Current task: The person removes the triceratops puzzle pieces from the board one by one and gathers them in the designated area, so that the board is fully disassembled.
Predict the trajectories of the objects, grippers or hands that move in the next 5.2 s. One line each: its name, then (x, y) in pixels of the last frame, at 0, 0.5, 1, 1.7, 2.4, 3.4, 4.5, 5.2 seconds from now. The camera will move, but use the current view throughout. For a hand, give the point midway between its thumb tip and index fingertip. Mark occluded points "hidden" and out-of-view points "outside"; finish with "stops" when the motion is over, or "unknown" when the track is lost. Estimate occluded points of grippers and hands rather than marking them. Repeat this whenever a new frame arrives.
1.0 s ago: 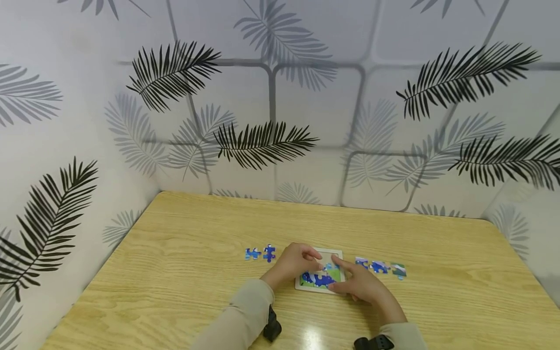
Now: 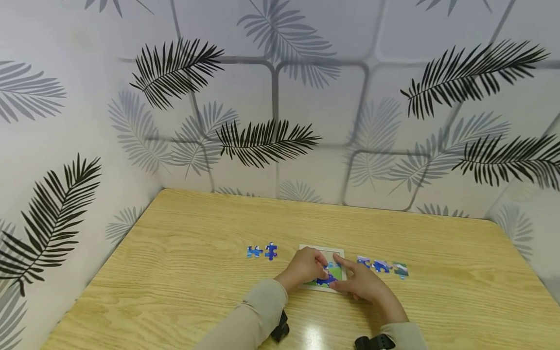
light blue and green puzzle piece: (334, 269) (334, 269) (334, 269) (334, 269) (335, 269) (332, 266) (283, 266) (254, 269)
left hand: (325, 265) (324, 263) (325, 262) (325, 260) (325, 260) (321, 258) (277, 258) (250, 261)

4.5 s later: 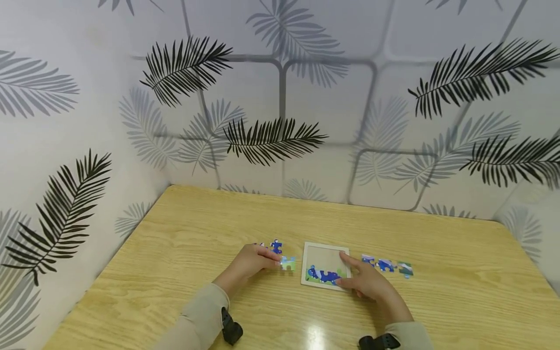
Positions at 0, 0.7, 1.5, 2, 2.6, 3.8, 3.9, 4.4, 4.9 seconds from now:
light blue and green puzzle piece: (288, 263) (259, 266) (257, 266) (259, 266) hidden (255, 265) stops
left hand: (282, 255) (256, 257) (253, 254) (261, 254) (297, 261) (313, 266) stops

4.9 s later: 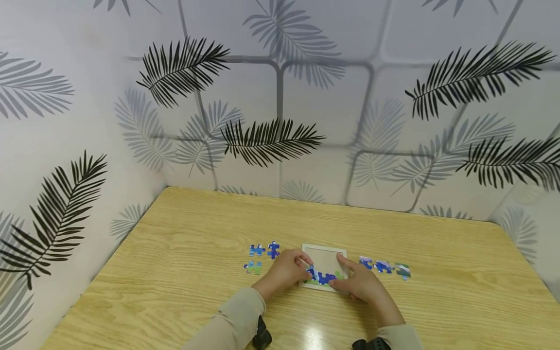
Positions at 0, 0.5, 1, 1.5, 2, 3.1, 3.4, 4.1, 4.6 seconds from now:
blue puzzle corner piece with green edge: (312, 274) (313, 274) (298, 270) (276, 269) stops
left hand: (311, 264) (311, 264) (299, 257) (278, 255) (277, 256) (312, 258) stops

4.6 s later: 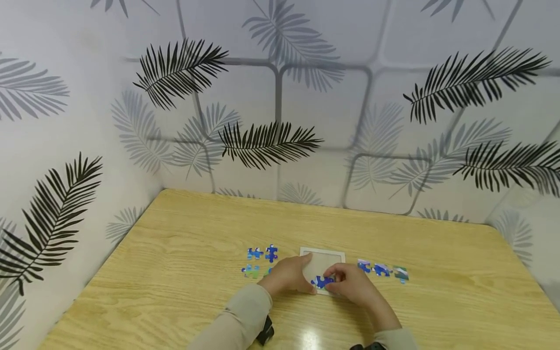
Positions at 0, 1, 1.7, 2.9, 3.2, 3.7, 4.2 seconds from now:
dark blue puzzle edge piece: (322, 282) (322, 282) (354, 280) (374, 287) (374, 287) (378, 288) (383, 289)
right hand: (323, 273) (324, 274) (356, 267) (370, 278) (368, 273) (344, 270) (332, 271)

